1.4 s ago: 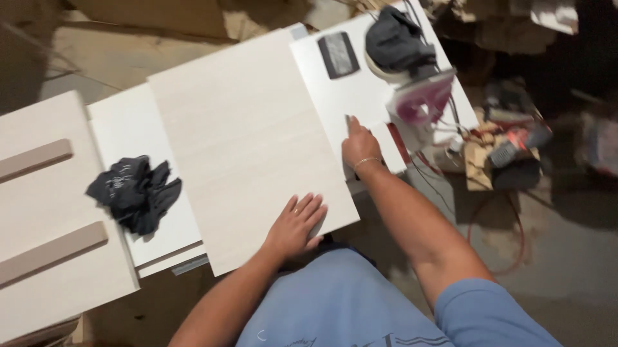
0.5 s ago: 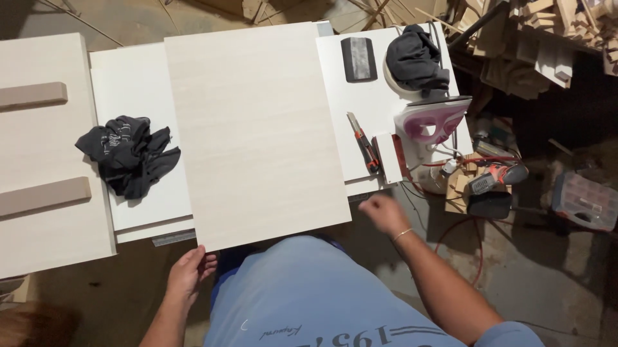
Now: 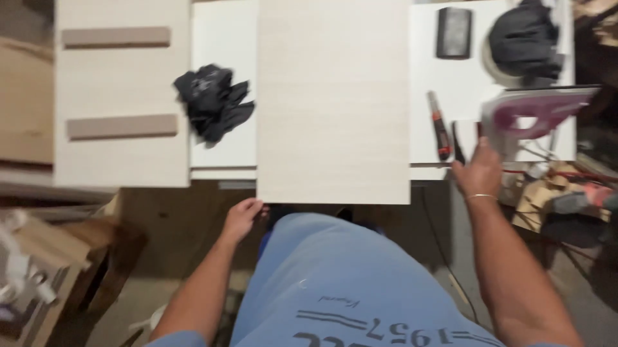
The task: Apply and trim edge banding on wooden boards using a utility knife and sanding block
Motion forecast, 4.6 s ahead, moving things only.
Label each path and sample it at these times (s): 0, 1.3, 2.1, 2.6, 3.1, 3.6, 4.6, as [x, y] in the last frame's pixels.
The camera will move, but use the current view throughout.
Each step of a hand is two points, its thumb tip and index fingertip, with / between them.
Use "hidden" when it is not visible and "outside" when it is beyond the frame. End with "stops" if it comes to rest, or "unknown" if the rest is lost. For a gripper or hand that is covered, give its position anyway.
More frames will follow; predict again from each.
large pale wood-grain board with three black tape marks: [333, 92] [335, 116] [301, 143] [295, 144] stops
orange and black utility knife: [439, 127] [435, 134] [274, 211] [273, 212] [267, 211] stops
left hand: [264, 203]/[266, 201] [265, 205]/[265, 204] [266, 164]/[256, 173] stops
right hand: [456, 162]/[486, 138] [431, 134]/[432, 125] [276, 206]/[269, 210] [273, 207]/[266, 210] [270, 206]/[262, 210] [268, 205]/[259, 209] [266, 204]/[257, 207]

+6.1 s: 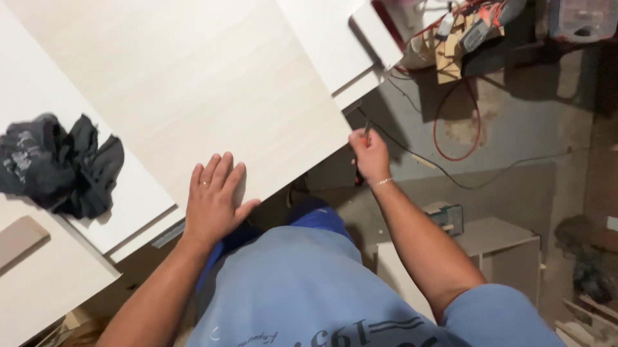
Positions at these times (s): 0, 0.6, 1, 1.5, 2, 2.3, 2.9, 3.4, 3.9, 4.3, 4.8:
large pale wood-grain board with three black tape marks: [198, 82] [197, 65] [203, 65] [210, 65] [216, 51] [216, 51] [215, 87] [218, 95] [193, 87] [190, 87] [219, 89]
orange and black utility knife: [363, 152] [328, 37] [344, 43] stops
white sanding block with black sandpaper: [375, 37] [375, 37] [375, 37] [368, 31] [335, 134] [337, 143] [329, 159] [282, 188] [218, 229] [342, 145] [280, 195]
left hand: [260, 201]/[243, 166] [283, 189]/[283, 161] [261, 202]/[241, 177] [290, 157]/[278, 142] [343, 118]/[324, 113] [338, 131]/[319, 110] [240, 129]/[226, 76] [242, 127]/[230, 74] [239, 125]/[227, 72] [239, 129]/[227, 75] [242, 132]/[230, 78]
right hand: [351, 137]/[354, 136] [327, 43]/[328, 21] [356, 46]/[383, 8] [365, 42]/[374, 29] [339, 129]/[328, 112] [332, 144]/[337, 125] [324, 149]/[346, 148] [281, 177]/[303, 176] [221, 212]/[249, 207] [343, 133]/[361, 139] [281, 185]/[301, 182]

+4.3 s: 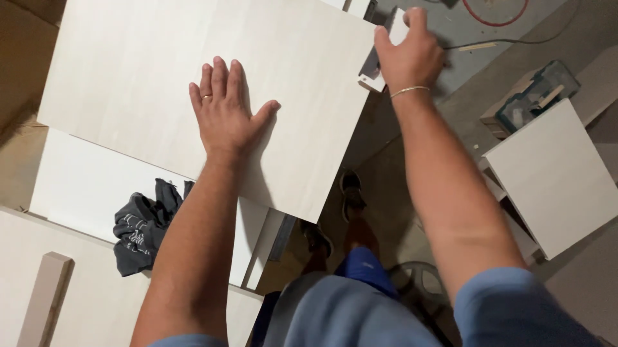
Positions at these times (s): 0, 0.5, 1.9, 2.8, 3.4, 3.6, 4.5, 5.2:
large pale wood-grain board with three black tape marks: [208, 77] [234, 67] [230, 91] [226, 90] [232, 71] [234, 70] [239, 59] [244, 70]
white sanding block with black sandpaper: [383, 51] [353, 144] [323, 215] [386, 75] [374, 92] [370, 96] [388, 62] [348, 131]
right hand: [377, 37]/[400, 28] [349, 133]/[366, 118] [324, 205]/[340, 189] [373, 76]/[383, 53] [361, 89]/[378, 82] [359, 92]/[371, 76] [376, 59]/[394, 40] [346, 122]/[362, 112]

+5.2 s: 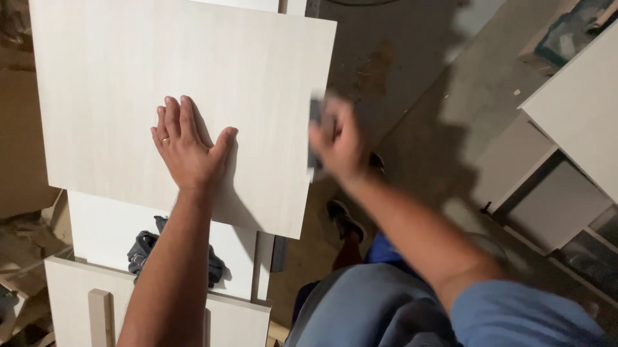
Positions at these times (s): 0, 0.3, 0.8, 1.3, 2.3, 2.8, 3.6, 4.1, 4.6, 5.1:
large pale wood-grain board with three black tape marks: [183, 108] [180, 106] [159, 123] [176, 113] [221, 138] [201, 135] [168, 129] [181, 120] [196, 128] [201, 118]
white sanding block with black sandpaper: [320, 135] [297, 267] [270, 79] outside hidden hidden outside outside outside hidden
right hand: [310, 129]/[327, 113] [293, 277]/[297, 256] [295, 89]/[301, 43] outside [328, 126]/[332, 138] [314, 257]/[315, 252] [344, 13]/[362, 22] [289, 39]/[274, 18] [253, 4]/outside [174, 16]/outside

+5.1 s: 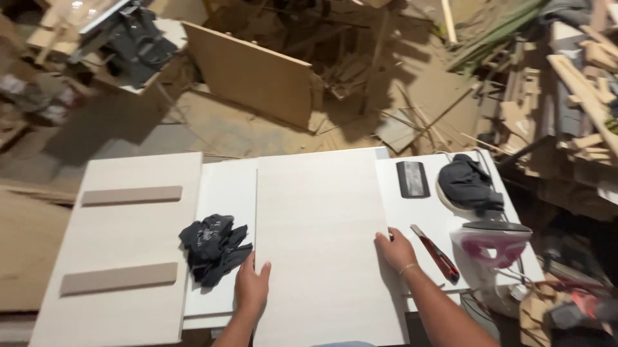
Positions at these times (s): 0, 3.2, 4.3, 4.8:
large pale wood-grain board with three black tape marks: [323, 253] [274, 238] [275, 231] [257, 256]
left hand: [267, 264]/[254, 253] [127, 335]/[208, 274] [140, 253]/[152, 261] [126, 275]/[135, 291]
right hand: [378, 234]/[387, 229] [351, 105]/[372, 119] [415, 252]/[399, 267] [394, 271]/[371, 263]

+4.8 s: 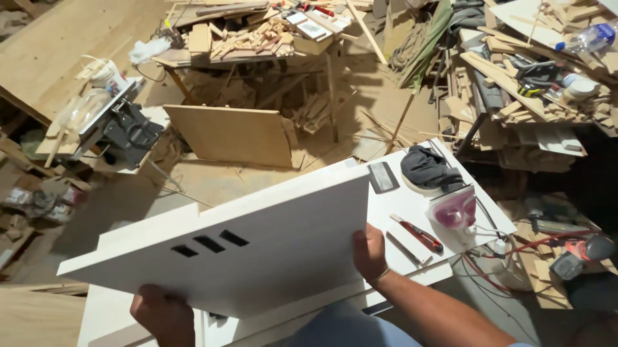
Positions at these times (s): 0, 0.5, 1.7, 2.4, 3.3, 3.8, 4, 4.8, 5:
large pale wood-grain board with three black tape marks: [251, 251] [279, 264] [352, 228] [365, 242] [346, 268] [379, 251] [385, 243] [361, 248] [367, 243]
white sanding block with black sandpaper: [408, 248] [408, 248] [402, 248] [397, 248] [373, 126] [397, 127] [402, 125] [400, 185] [401, 201]
right hand: [359, 232]/[347, 239] [360, 236]/[346, 227] [401, 257]/[401, 244] [398, 247]/[387, 238] [356, 147]/[351, 127] [375, 158]/[369, 134] [381, 164]/[370, 130] [387, 181]/[373, 168] [388, 195]/[375, 185]

